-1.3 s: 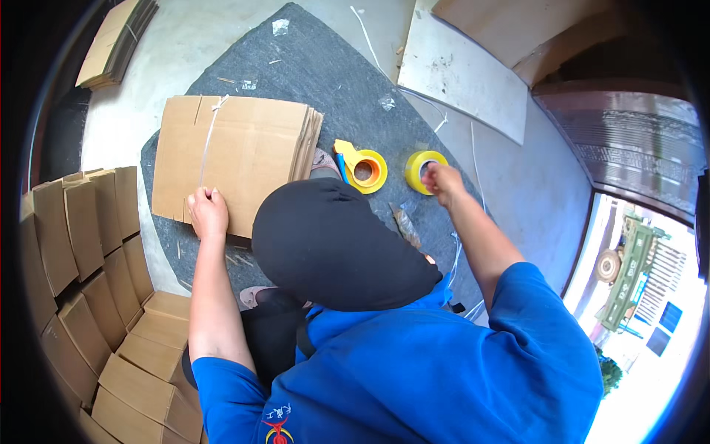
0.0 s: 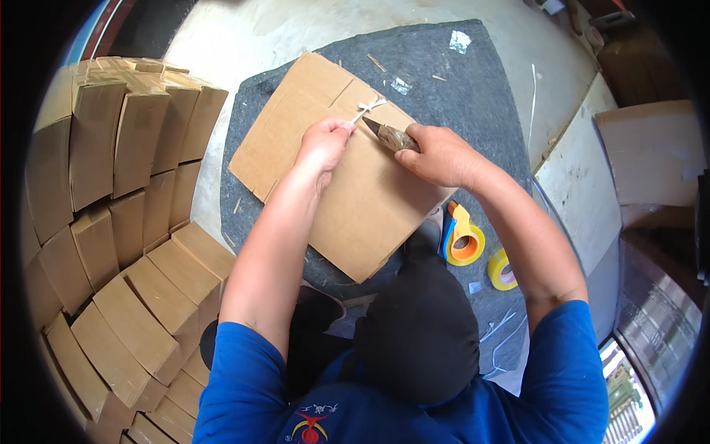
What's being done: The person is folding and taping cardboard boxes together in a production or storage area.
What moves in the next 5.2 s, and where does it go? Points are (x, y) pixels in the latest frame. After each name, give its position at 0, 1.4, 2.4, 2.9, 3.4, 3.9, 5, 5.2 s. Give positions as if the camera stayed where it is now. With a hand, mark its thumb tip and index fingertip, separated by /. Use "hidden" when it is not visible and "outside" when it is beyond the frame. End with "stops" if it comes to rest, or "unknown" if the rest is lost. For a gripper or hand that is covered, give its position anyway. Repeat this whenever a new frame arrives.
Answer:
large stack of flat cardboard boxes: (338, 172) (338, 172) (348, 160) (340, 170) (339, 168) (341, 161) (351, 160) (369, 123)
knife with worn handle: (390, 135) (496, 241) hidden hidden (462, 288) hidden hidden hidden
white binding string: (364, 111) (374, 100) (414, 87) (412, 109) (533, 219) (520, 398) hidden hidden
left hand: (353, 125)/(355, 132) (304, 201)/(310, 205) (347, 244)/(340, 236) (335, 254)/(331, 244) (332, 245)/(330, 236) (337, 233)/(336, 224) (310, 192)/(339, 179) (306, 163)/(336, 150)
right hand: (402, 152)/(413, 144) (484, 250)/(487, 249) (432, 64)/(430, 71) (441, 114)/(442, 114) (589, 338)/(590, 337) (462, 353)/(468, 348) (424, 122)/(426, 132) (453, 102)/(448, 107)

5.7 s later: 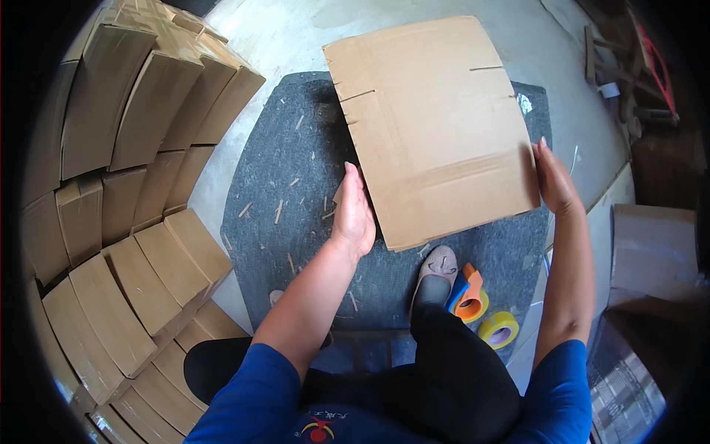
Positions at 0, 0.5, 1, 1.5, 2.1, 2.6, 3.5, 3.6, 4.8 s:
large stack of flat cardboard boxes: (433, 131) (423, 131) (429, 148) (429, 148) (429, 148) (432, 154) (441, 182) stops
small stack of flat cardboard boxes: hidden hidden (227, 385) (264, 317) (222, 426) stops
brown cardboard box: hidden hidden hidden hidden (278, 270) (284, 288) (290, 309) (288, 309) (283, 314)
left hand: (347, 163)/(376, 158) (340, 185)/(359, 169) (247, 297)/(257, 288) (296, 275)/(286, 274) (261, 329)/(252, 309) (282, 327)/(273, 304) (294, 338)/(286, 307) (293, 337)/(288, 305) (254, 324)/(260, 317)
right hand: (539, 139)/(517, 142) (527, 178)/(523, 156) (327, 280)/(340, 244) (362, 272)/(386, 231) (329, 260)/(351, 252) (416, 198)/(403, 198) (271, 316)/(282, 279) (273, 318)/(285, 278) (307, 316)/(306, 276)

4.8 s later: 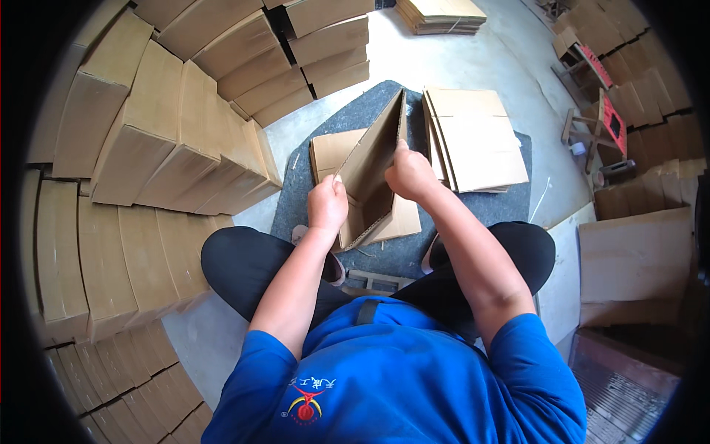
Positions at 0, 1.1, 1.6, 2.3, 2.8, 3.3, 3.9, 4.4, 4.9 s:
brown cardboard box: (372, 172) (370, 174) (371, 164) (356, 163) stops
left hand: (340, 176)/(339, 181) (325, 187)/(318, 186) (339, 192)/(334, 157) (362, 199)/(357, 189) (363, 130)/(363, 102) (348, 142)/(338, 119) (363, 150)/(358, 135) (367, 162)/(362, 142) (361, 173)/(364, 152)
right hand: (399, 167)/(405, 147) (422, 152)/(423, 135) (398, 123)/(399, 120) (387, 121)/(388, 121) (385, 124)/(387, 121) (388, 122)/(389, 118) (373, 143)/(376, 128) (369, 186)/(373, 165) (372, 182)/(374, 164)

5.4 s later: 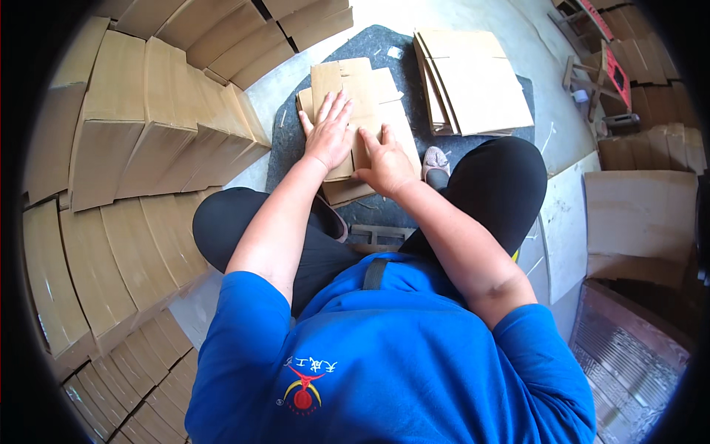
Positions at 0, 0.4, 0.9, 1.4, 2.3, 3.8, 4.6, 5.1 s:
blue and orange tape dispenser: (486, 180) (486, 180) (486, 180) (480, 189) (438, 80) (354, 48) (363, 46) (425, 52)
left hand: (346, 128)/(348, 102) (356, 123)/(352, 103) (340, 119)/(341, 97) (349, 119)/(348, 101) (355, 128)/(352, 112) (308, 86)/(311, 92) (354, 70)/(350, 73) (352, 70)/(347, 74)
right hand: (357, 174)/(363, 128) (362, 174)/(368, 145) (497, 183)/(498, 188) (470, 194)/(473, 204) (475, 103)/(464, 108) (385, 61)/(412, 67) (386, 64)/(407, 73) (440, 69)/(456, 77)

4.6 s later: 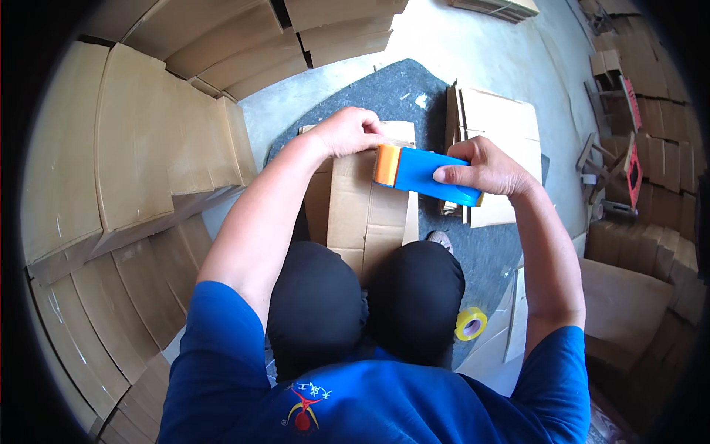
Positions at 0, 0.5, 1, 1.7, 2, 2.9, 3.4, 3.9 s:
brown cardboard box: (368, 211) (368, 211) (363, 201) (348, 193) (370, 201) stops
blue and orange tape dispenser: (427, 175) (480, 180) (445, 168) (441, 188) (502, 214) (437, 297) (429, 266) (424, 263)
left hand: (387, 141)/(380, 140) (385, 141)/(376, 141) (342, 115)/(352, 123) (314, 173)/(306, 169) (385, 152)/(398, 162) (324, 243)/(333, 249) (315, 218)/(317, 225) (324, 230)/(324, 233)
right hand: (436, 177)/(451, 178) (486, 180)/(495, 181) (436, 182)/(444, 185) (426, 185)/(433, 185) (522, 229)/(517, 202) (445, 289)/(457, 276) (434, 261)/(450, 250) (433, 260)/(443, 248)

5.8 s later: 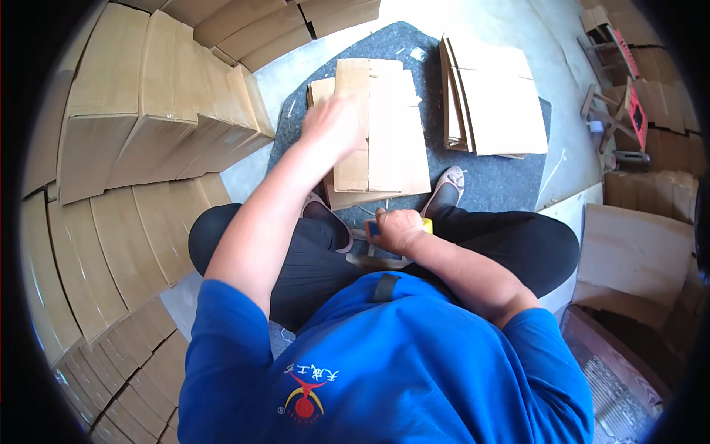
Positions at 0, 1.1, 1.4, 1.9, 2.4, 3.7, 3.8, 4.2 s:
brown cardboard box: (368, 127) (373, 136) (373, 136) (373, 136) (373, 136) (356, 138) stops
blue and orange tape dispenser: (397, 230) (490, 169) (437, 194) (411, 190) (386, 136) (383, 130) stops
left hand: (353, 121)/(354, 108) (299, 120)/(294, 122) (368, 148)/(405, 166) (365, 172)/(378, 169) (294, 119)/(295, 125) (294, 119)/(294, 124) (294, 119)/(293, 125) (314, 129)/(316, 130)
right hand: (377, 234)/(386, 219) (488, 169)/(507, 156) (452, 210)/(459, 175) (427, 192)/(430, 176) (386, 127)/(407, 121) (337, 169)/(313, 148) (336, 170)/(314, 150) (332, 173)/(315, 155)

